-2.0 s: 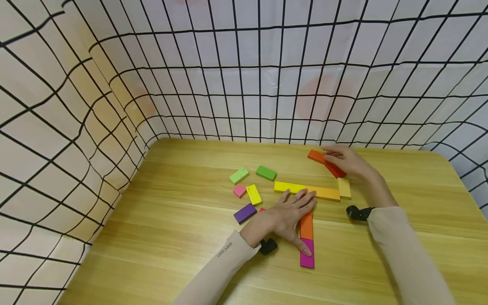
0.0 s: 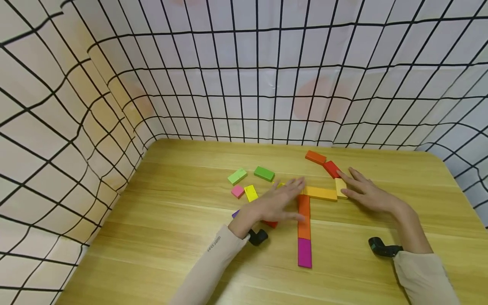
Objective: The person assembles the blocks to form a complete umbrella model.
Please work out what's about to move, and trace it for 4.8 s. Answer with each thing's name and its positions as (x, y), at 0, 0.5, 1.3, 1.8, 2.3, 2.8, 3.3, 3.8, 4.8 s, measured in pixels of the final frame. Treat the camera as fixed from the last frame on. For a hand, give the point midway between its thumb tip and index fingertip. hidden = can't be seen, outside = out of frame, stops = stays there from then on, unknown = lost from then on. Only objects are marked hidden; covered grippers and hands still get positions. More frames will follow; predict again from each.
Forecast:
green block: (264, 173) (264, 173) (269, 166) (284, 156) (288, 155) (290, 154) (295, 154) stops
left hand: (307, 199) (260, 168) (270, 165) (283, 156) (287, 155) (288, 156) (292, 156) (292, 156) (289, 151)

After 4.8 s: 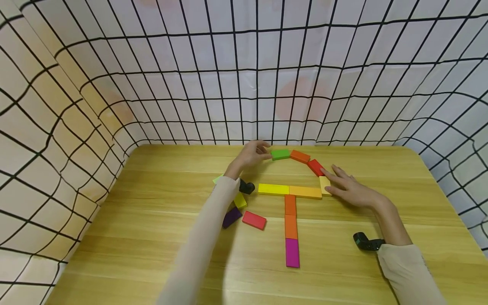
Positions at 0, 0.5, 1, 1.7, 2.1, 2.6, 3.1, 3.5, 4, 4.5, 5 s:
light green block: (219, 179) (219, 179) (219, 179) (228, 176) (231, 173) (242, 166) (262, 161) stops
left hand: (274, 152) (246, 163) (229, 177) (230, 177) (232, 174) (244, 167) (264, 162) stops

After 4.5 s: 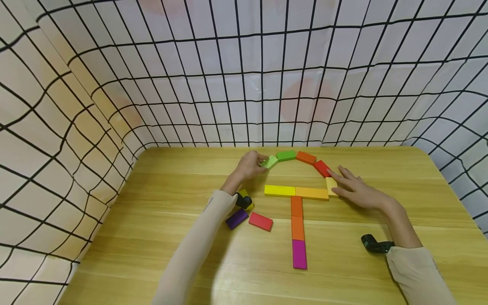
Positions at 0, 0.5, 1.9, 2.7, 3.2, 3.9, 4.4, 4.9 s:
short yellow block: (246, 201) (246, 201) (245, 199) (245, 196) (256, 181) (259, 179) stops
left hand: (272, 163) (268, 162) (250, 199) (249, 195) (258, 182) (261, 179) stops

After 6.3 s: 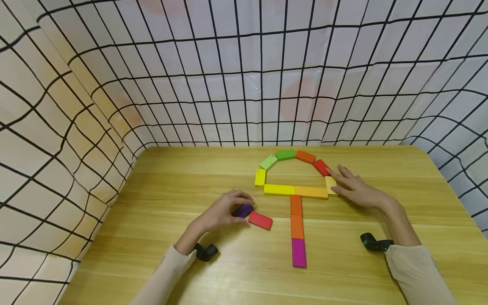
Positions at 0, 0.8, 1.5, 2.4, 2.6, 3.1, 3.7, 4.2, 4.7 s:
red block: (260, 220) (260, 220) (263, 229) (278, 266) stops
left hand: (256, 213) (263, 219) (265, 228) (279, 266) (279, 266) (280, 265) (280, 263) (257, 217) (245, 214)

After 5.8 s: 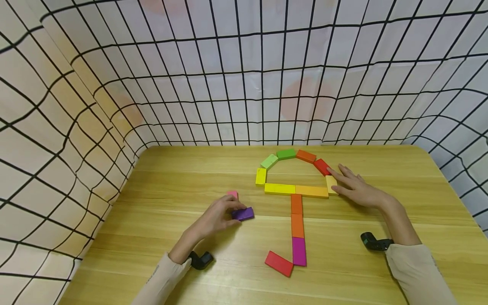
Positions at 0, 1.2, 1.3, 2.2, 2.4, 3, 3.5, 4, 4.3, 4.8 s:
purple block: (243, 214) (251, 236) stops
left hand: (247, 215) (264, 243) (270, 249) (281, 271) stops

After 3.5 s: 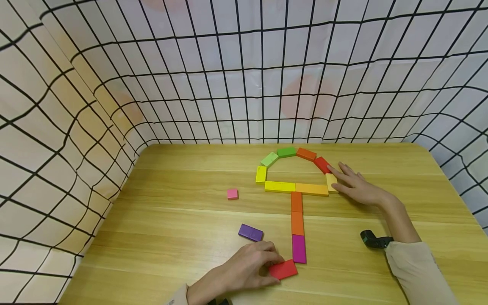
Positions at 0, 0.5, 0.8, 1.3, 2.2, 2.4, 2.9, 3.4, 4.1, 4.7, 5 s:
red block: (283, 269) (283, 268) (283, 267) (282, 265) (289, 277) (288, 275) (287, 271) (288, 272) (288, 272) (287, 271) (284, 271)
left hand: (284, 272) (284, 270) (284, 270) (284, 269) (290, 279) (290, 277) (294, 267) (304, 259) (297, 261) (278, 272) (275, 272)

